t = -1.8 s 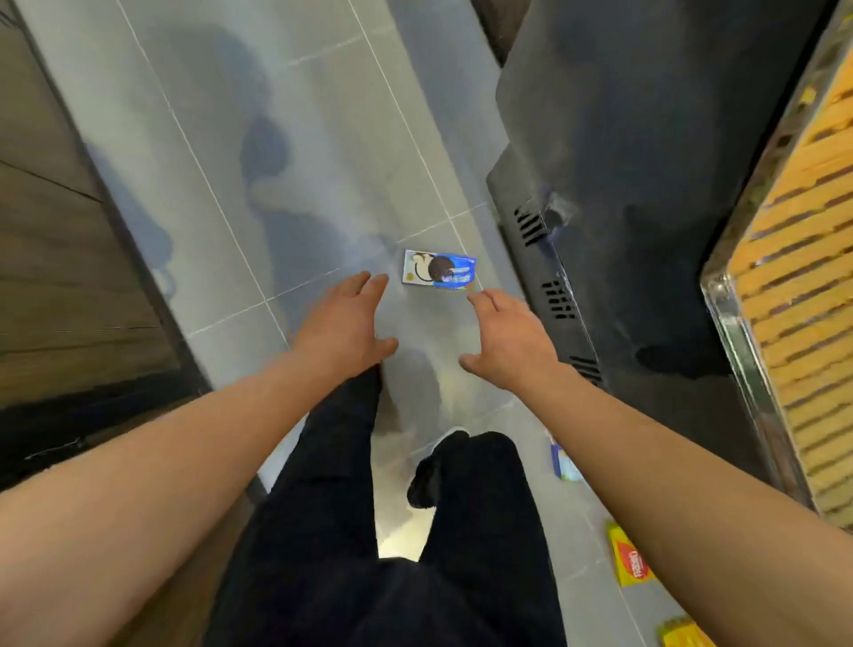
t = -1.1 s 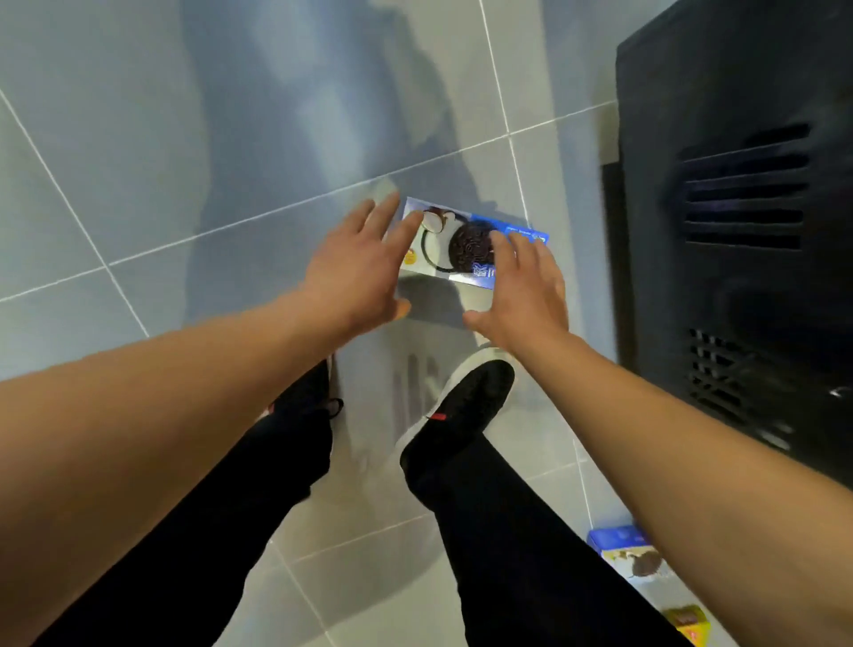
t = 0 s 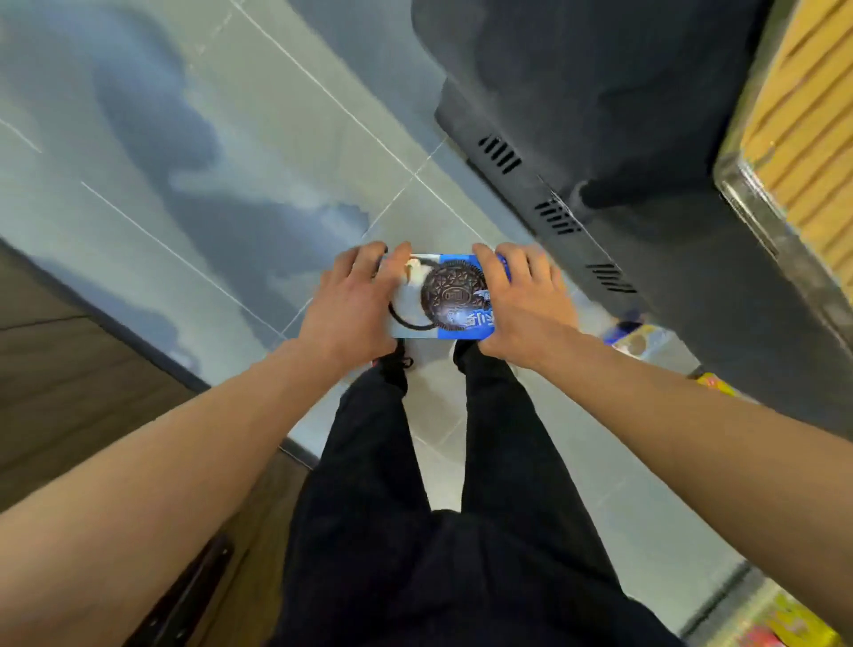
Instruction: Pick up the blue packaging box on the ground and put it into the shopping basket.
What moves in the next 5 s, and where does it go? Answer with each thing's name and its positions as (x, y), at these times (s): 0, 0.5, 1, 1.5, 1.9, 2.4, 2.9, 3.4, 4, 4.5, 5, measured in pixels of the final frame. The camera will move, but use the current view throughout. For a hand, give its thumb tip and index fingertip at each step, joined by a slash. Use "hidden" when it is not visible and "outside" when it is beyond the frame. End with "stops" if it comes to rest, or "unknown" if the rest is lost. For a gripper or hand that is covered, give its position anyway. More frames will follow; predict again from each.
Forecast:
blue and white Oreo box: (448, 296) (632, 547) outside outside outside outside outside outside outside outside outside
left hand: (393, 334)/(400, 250) (553, 532)/(677, 486) outside outside outside outside outside outside outside outside outside
right hand: (486, 336)/(481, 249) (611, 619)/(714, 559) outside outside outside outside outside outside outside outside outside

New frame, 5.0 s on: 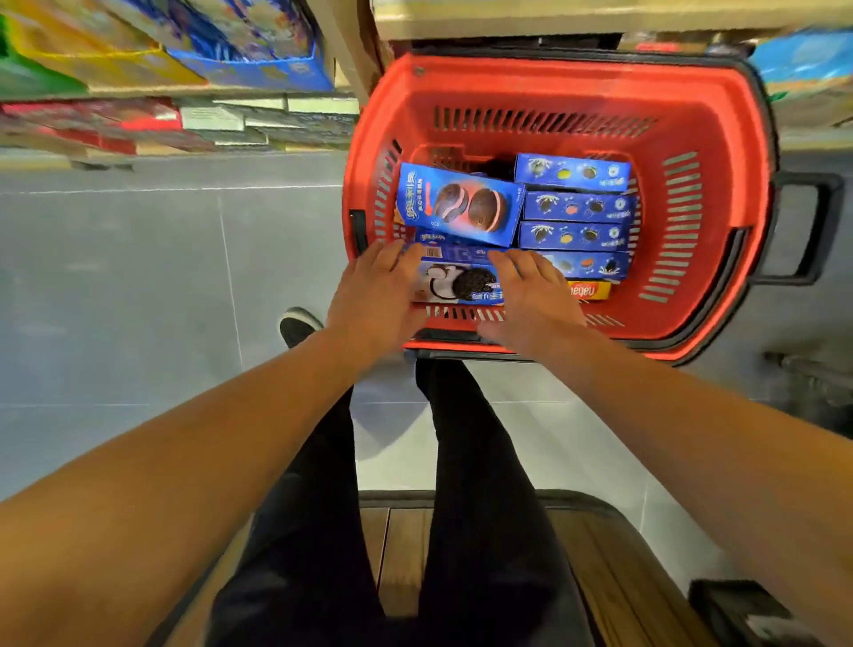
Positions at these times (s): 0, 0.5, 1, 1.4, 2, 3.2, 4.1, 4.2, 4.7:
left hand: (426, 308)/(415, 246) (35, 505)/outside outside outside outside outside outside outside outside
right hand: (475, 321)/(494, 245) (129, 491)/(87, 350) outside outside outside outside outside outside outside

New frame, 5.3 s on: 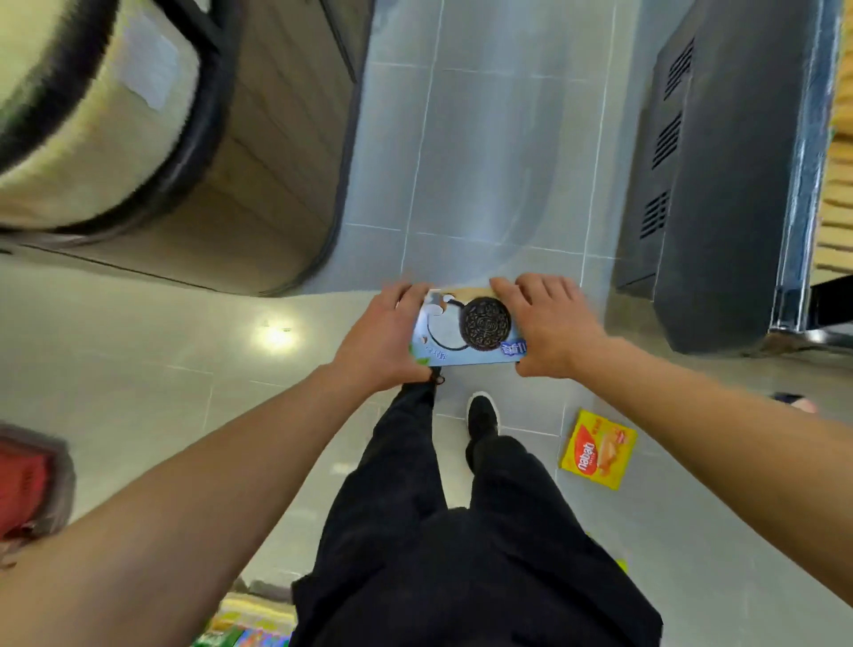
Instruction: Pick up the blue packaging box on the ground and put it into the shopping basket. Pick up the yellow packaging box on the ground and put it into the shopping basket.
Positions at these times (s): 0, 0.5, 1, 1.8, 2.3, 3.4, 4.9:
light blue coconut Oreo box: (473, 326) (209, 447) outside outside outside outside hidden
left hand: (436, 373)/(430, 290) (215, 528)/(114, 450) outside outside outside outside outside
right hand: (521, 364)/(499, 281) (295, 439)/(182, 380) outside outside outside outside outside

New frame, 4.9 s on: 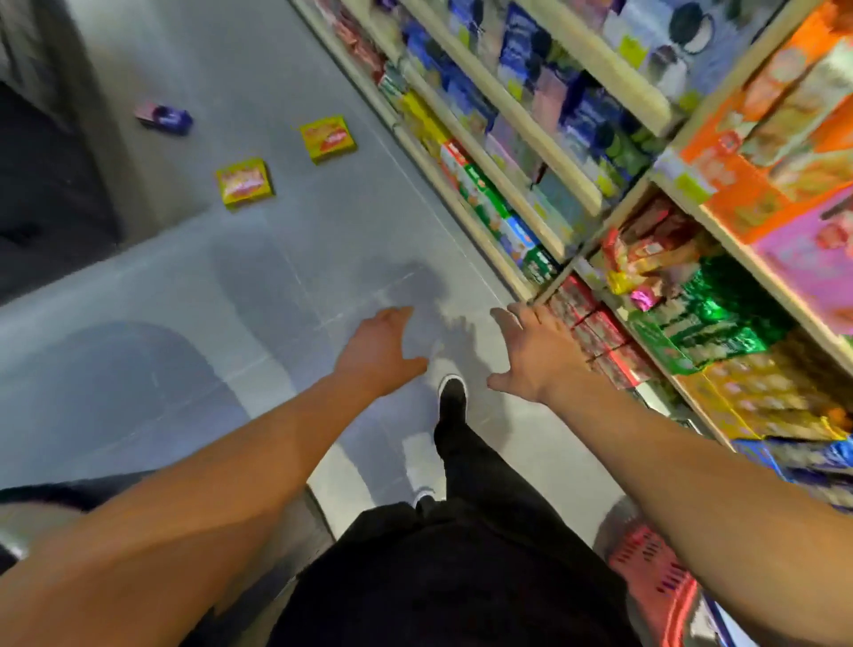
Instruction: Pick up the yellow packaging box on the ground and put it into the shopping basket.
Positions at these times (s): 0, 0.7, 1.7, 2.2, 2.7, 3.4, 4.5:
yellow Nabati wafer box: (244, 181) (244, 181) (244, 181) (244, 181) (241, 180) (207, 58) (257, 41)
left hand: (426, 358)/(407, 303) (230, 202)/(199, 184) (155, 77)/(141, 80) (215, 164)/(205, 167) (226, 184)/(223, 187) (172, 60)/(180, 65) outside
right hand: (484, 379)/(494, 305) (286, 199)/(274, 159) (196, 88)/(209, 78) (236, 166)/(251, 161) (249, 182)/(263, 184) (216, 58)/(229, 69) (232, 75)/(260, 93)

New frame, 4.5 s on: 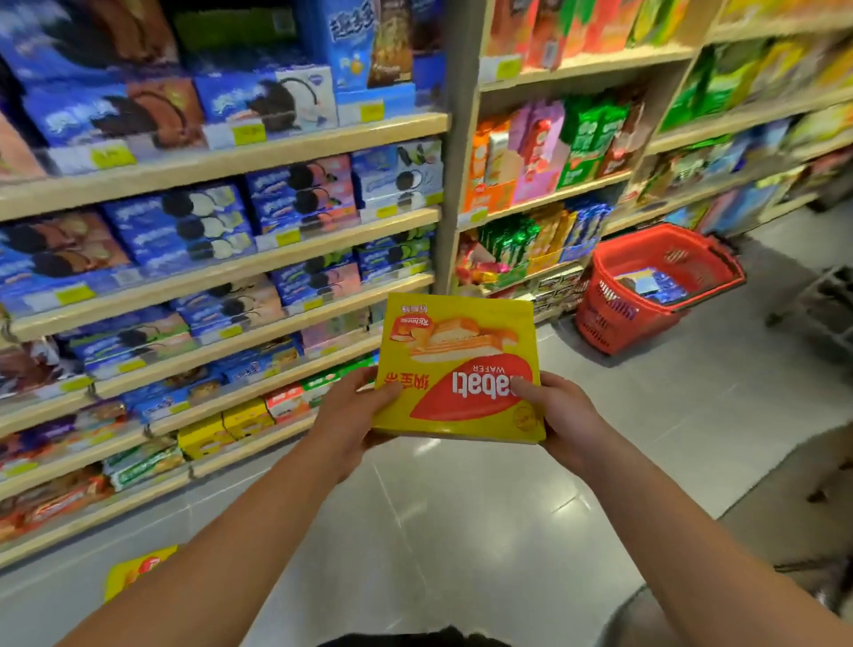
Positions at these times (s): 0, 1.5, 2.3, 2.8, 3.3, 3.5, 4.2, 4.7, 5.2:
yellow Nabati wafer box: (460, 367) (780, 181) (771, 184) (741, 230) (689, 266) (692, 260) (752, 206) hidden hidden
left hand: (401, 382)/(390, 365) (742, 183)/(735, 184) (748, 192)/(738, 195) (729, 239)/(723, 245) (683, 275)/(680, 278) (693, 273)/(686, 277) (749, 222)/(727, 224) (739, 285)/(709, 289) (672, 357)/(648, 374)
right hand: (507, 382)/(502, 376) (810, 191)/(803, 197) (793, 190)/(786, 198) (750, 234)/(748, 236) (697, 269)/(696, 272) (704, 268)/(699, 272) (752, 224)/(731, 221) (729, 271)/(694, 264) (644, 328)/(607, 329)

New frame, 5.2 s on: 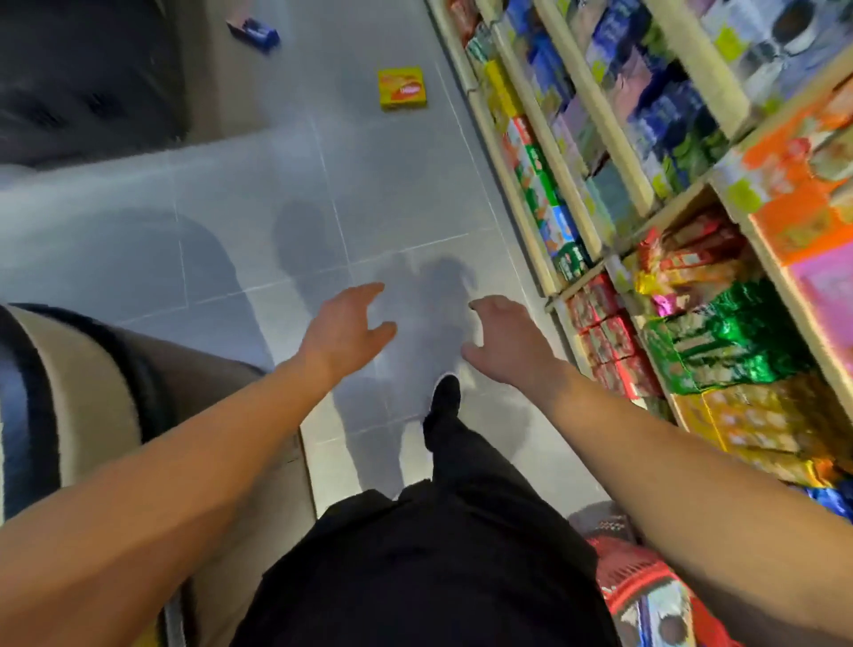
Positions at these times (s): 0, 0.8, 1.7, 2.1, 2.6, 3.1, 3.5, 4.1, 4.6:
yellow Nabati wafer box: (401, 88) (401, 88) (401, 88) (401, 88) (401, 88) (392, 69) outside outside outside
left hand: (392, 322)/(378, 282) (290, 47)/(276, 34) outside outside (384, 83)/(378, 88) (375, 67)/(372, 68) outside outside outside
right hand: (463, 348)/(475, 304) (356, 69)/(365, 52) outside (381, 7)/(394, 16) (407, 90)/(425, 92) (403, 73)/(415, 82) outside outside outside

